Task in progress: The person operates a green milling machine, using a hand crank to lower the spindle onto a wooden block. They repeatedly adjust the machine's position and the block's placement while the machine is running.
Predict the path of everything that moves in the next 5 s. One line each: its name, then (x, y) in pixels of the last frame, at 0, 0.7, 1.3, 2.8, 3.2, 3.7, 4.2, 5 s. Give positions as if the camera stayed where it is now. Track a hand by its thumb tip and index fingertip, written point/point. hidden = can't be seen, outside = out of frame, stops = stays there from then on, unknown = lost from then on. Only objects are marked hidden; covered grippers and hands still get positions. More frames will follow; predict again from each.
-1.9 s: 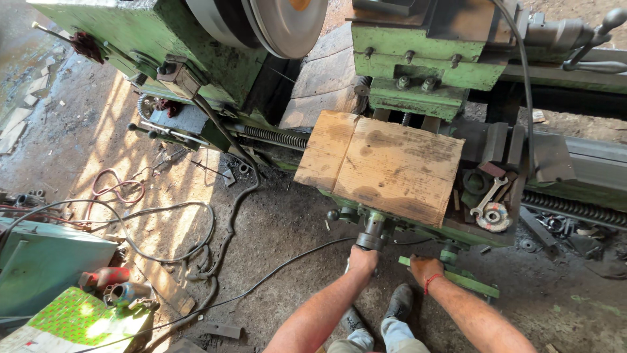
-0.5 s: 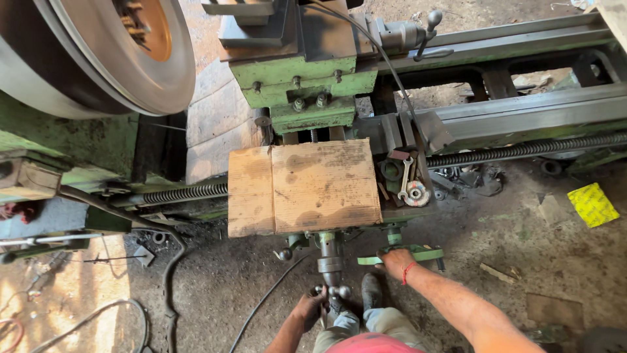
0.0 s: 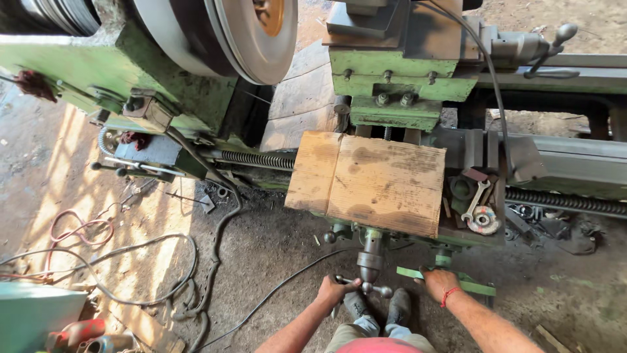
steel ball-ended crank handle: (367, 287) (363, 290) (360, 287) (338, 276) (348, 273) (371, 280) (375, 275) (355, 267)
green handwheel: (447, 281) (444, 285) (443, 286) (434, 271) (434, 271) (434, 271) (428, 277) (424, 266)
slim metal hand tool: (336, 307) (327, 312) (329, 309) (319, 275) (339, 283) (365, 302) (383, 293) (377, 285)
left hand: (360, 282)/(347, 292) (355, 285)/(343, 295) (355, 283)/(348, 292) (338, 261)/(344, 268) (354, 267)/(352, 272) (375, 276)/(378, 281) (381, 266)/(388, 271) (367, 262)/(371, 271)
right hand: (413, 278)/(421, 270) (412, 282)/(422, 277) (419, 282)/(429, 279) (445, 344)/(449, 346) outside (428, 319)/(429, 312) (415, 292)/(416, 284) (441, 307)/(441, 299)

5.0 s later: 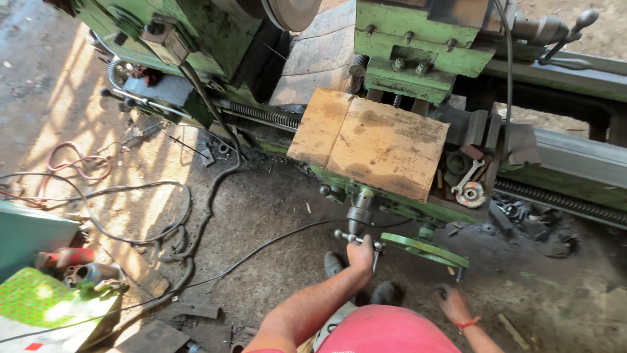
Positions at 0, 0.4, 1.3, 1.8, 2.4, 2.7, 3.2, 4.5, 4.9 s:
steel ball-ended crank handle: (357, 239) (353, 237) (356, 237) (359, 235) (366, 241) (370, 244) stops
slim metal hand tool: (375, 259) (378, 252) hidden hidden hidden hidden hidden (348, 260) (348, 259)
left hand: (369, 236)/(372, 245) (368, 235)/(369, 247) (383, 240)/(376, 243) (378, 244)/(371, 240) (374, 245)/(365, 236) (375, 243)/(366, 234) (373, 245)/(360, 228) (362, 239)/(363, 246) (363, 238)/(363, 246)
right hand: (433, 288)/(434, 281) (442, 294)/(444, 288) (388, 245)/(389, 237) (362, 232)/(364, 234) (357, 231)/(364, 234) (357, 229)/(364, 233) (362, 238)/(363, 240) (371, 250)/(364, 247) (374, 251)/(366, 246)

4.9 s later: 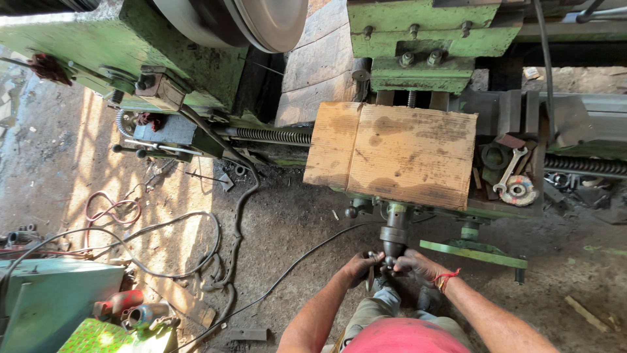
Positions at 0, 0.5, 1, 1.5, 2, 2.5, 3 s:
slim metal hand tool: (370, 278) (368, 281) (360, 284) stops
left hand: (382, 254)/(383, 260) (382, 254)/(381, 263) (382, 257)/(371, 264) (381, 256)/(368, 265) (379, 254)/(368, 264) (377, 254)/(363, 264) (381, 258)/(375, 266)
right hand: (396, 266)/(387, 261) (387, 262)/(388, 259) (396, 267)/(393, 263) (397, 269)/(392, 259) (397, 269)/(390, 266) (396, 268)/(387, 261) (381, 250)/(387, 256)

